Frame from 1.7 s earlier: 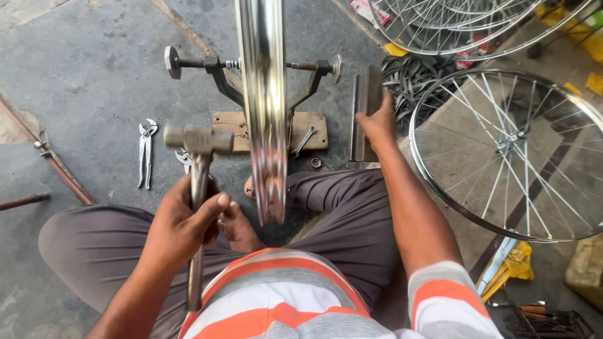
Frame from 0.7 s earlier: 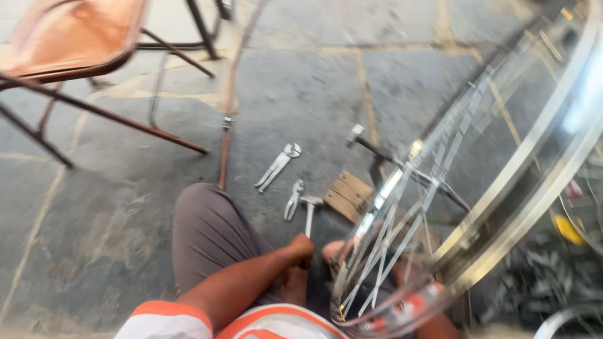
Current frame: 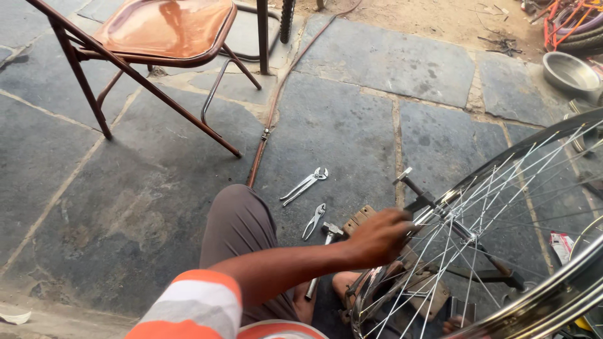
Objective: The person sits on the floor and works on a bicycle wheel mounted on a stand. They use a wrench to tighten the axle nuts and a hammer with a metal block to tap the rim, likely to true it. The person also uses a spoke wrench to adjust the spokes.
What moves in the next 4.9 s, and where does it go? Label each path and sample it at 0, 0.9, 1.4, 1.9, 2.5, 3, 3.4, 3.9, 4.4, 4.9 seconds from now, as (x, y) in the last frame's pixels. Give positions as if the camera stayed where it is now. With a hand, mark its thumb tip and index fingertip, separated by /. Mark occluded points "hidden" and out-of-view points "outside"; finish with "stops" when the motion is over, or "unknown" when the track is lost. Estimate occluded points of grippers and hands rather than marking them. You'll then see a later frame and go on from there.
steel rail block: (461, 313) (477, 336) outside outside outside outside outside hidden hidden hidden
chrome spoked bicycle wheel: (481, 240) (491, 247) (467, 246) (457, 237) (437, 268) (413, 291) (416, 298) (419, 305) (419, 308) (422, 311)
left hand: (409, 240)/(418, 226) (442, 208)/(447, 211) (439, 217)/(437, 214) (431, 216)/(440, 208) (348, 281)/(344, 277) (345, 286)/(337, 290) (343, 287)/(336, 290) (334, 324)/(342, 314) (332, 335)/(340, 326) (332, 336)/(339, 327)
right hand: (463, 297)/(478, 291) (543, 229)/(570, 188) (367, 308)/(378, 289) (370, 315)/(379, 312) (363, 318)/(368, 313) (364, 314)/(367, 310) (367, 315)/(370, 313) (368, 321)/(370, 319) (371, 325)/(373, 324) (375, 325)/(375, 325)

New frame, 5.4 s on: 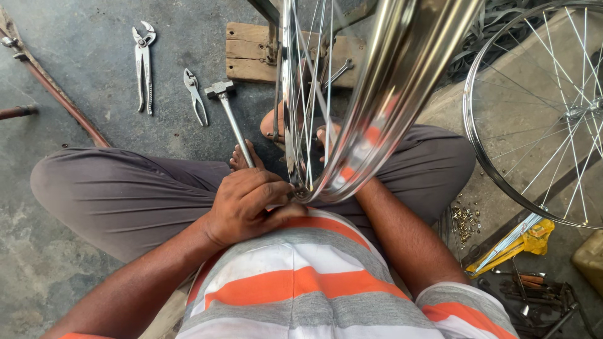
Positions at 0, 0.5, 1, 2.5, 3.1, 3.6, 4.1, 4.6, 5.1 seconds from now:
metal-handled hammer: (230, 115) (230, 115) (230, 115) (230, 115) (230, 115) (230, 115) (231, 118) (200, 97) (237, 116)
steel rail block: hidden hidden hidden (430, 62) (584, 111) (533, 145) (525, 137) (524, 120) (524, 99)
chrome spoked bicycle wheel: (349, 85) (350, 87) (358, 79) (287, 80) (336, 84) (346, 24) outside stops
left hand: (300, 216)/(287, 189) (295, 202)/(292, 187) (290, 186)/(289, 172) (283, 185)/(278, 156) (263, 247)/(277, 202) (218, 163)/(230, 37) (263, 131)/(246, 134) (221, 118)/(217, 124) (228, 147)/(257, 135)
right hand: (319, 134)/(320, 131) (324, 133)/(323, 131) (345, 87)/(348, 84) (422, 67)/(424, 71) (571, 121)/(573, 76) (479, 173)/(541, 40) (465, 140)/(520, 10) (476, 130)/(521, 4) (490, 130)/outside

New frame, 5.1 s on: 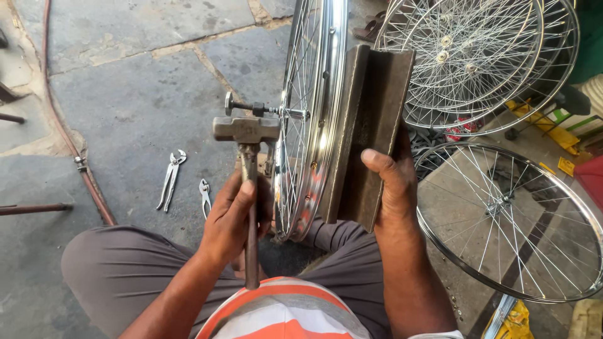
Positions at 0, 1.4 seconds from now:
metal-handled hammer: (250, 179) (259, 166)
steel rail block: (367, 137) (390, 160)
left hand: (247, 185)/(262, 186) (300, 180)/(275, 170)
right hand: (370, 157)/(375, 112) (395, 176)/(401, 128)

